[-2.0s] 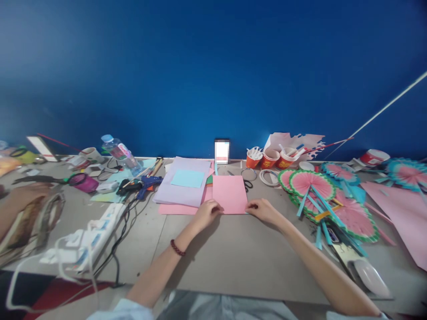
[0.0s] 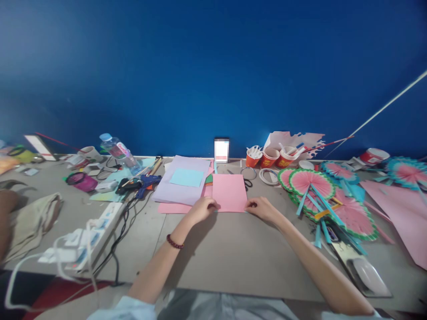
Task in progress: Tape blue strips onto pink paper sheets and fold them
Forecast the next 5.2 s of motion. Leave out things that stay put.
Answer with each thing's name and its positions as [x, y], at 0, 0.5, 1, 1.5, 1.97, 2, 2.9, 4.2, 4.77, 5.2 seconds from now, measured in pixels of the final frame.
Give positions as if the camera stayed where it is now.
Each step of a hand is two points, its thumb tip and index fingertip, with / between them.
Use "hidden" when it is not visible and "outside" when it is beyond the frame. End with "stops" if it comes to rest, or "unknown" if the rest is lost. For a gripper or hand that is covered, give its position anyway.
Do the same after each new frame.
left hand: [216, 208]/[220, 209] [217, 207]/[220, 211] [215, 210]/[221, 211] [219, 215]/[221, 216] [219, 232]/[223, 214] [219, 232]/[223, 214] [225, 230]/[229, 215] [226, 229]/[231, 215] [222, 227]/[229, 218] [223, 217]/[227, 213]
right hand: [247, 209]/[245, 210] [247, 209]/[245, 211] [247, 209]/[244, 211] [247, 218]/[241, 215] [243, 225]/[238, 212] [244, 225]/[238, 213] [239, 225]/[235, 211] [239, 225]/[235, 213] [241, 224]/[238, 214] [243, 217]/[239, 215]

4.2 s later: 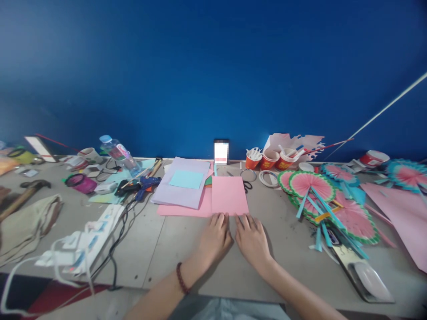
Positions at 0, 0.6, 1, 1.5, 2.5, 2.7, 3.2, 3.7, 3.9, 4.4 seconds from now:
left hand: [226, 232]/[231, 217] [222, 230]/[228, 220] [223, 219]/[227, 216] [225, 217]/[226, 218] [228, 217]/[227, 221] [228, 217]/[227, 221] [229, 218]/[229, 223] [225, 216]/[228, 214] [225, 215]/[226, 217] [228, 218]/[228, 221]
right hand: [239, 228]/[235, 215] [240, 227]/[238, 217] [243, 220]/[239, 218] [237, 217]/[237, 217] [237, 217]/[237, 221] [237, 217]/[236, 222] [234, 219]/[233, 221] [239, 218]/[237, 220] [238, 217]/[237, 221] [234, 220]/[230, 219]

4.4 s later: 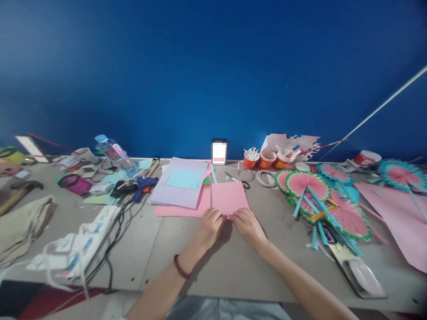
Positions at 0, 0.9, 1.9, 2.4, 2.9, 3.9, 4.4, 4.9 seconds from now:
pink paper sheet with blue edge strips: [230, 199] [233, 200] [235, 200] [227, 196] [230, 196] [226, 202] [218, 180] [228, 195]
left hand: [226, 218]/[226, 221] [226, 219]/[228, 221] [224, 219]/[227, 215] [216, 211]/[220, 211] [215, 210]/[216, 203] [218, 215]/[216, 227] [208, 206]/[215, 197] [218, 211]/[221, 206]
right hand: [232, 220]/[228, 219] [231, 220]/[228, 221] [231, 221]/[227, 221] [240, 213]/[236, 210] [250, 213]/[238, 209] [220, 233]/[215, 227] [238, 216]/[229, 204] [248, 215]/[239, 210]

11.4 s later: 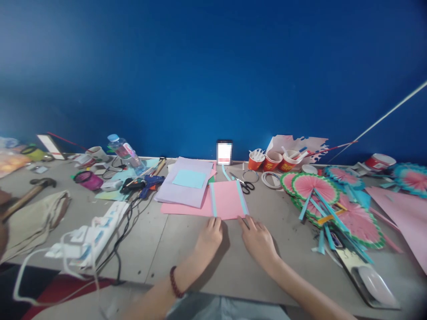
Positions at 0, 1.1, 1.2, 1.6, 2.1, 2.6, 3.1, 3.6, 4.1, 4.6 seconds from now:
pink paper sheet with blue edge strips: [228, 200] [228, 200] [228, 200] [228, 200] [228, 200] [234, 201] [226, 198] [238, 185] [241, 197] [236, 190]
left hand: [215, 230]/[222, 226] [226, 237]/[228, 221] [227, 237]/[230, 221] [228, 236]/[230, 220] [214, 224]/[223, 218] [213, 214]/[221, 210] [216, 196]/[208, 183] [229, 199]/[225, 184] [232, 194]/[234, 193] [235, 184]/[239, 185]
right hand: [248, 230]/[239, 219] [240, 234]/[235, 220] [240, 234]/[234, 220] [238, 233]/[231, 220] [240, 231]/[234, 220] [236, 229]/[230, 228] [233, 208]/[227, 203] [234, 197]/[231, 193] [242, 193]/[236, 192] [241, 183]/[239, 186]

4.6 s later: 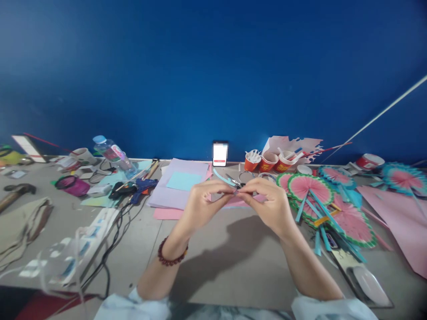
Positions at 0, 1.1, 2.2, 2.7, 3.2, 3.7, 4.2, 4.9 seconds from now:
pink paper sheet with blue edge strips: [235, 200] [233, 204] [233, 207] [234, 207] [238, 208] [241, 210] [243, 225] [243, 223]

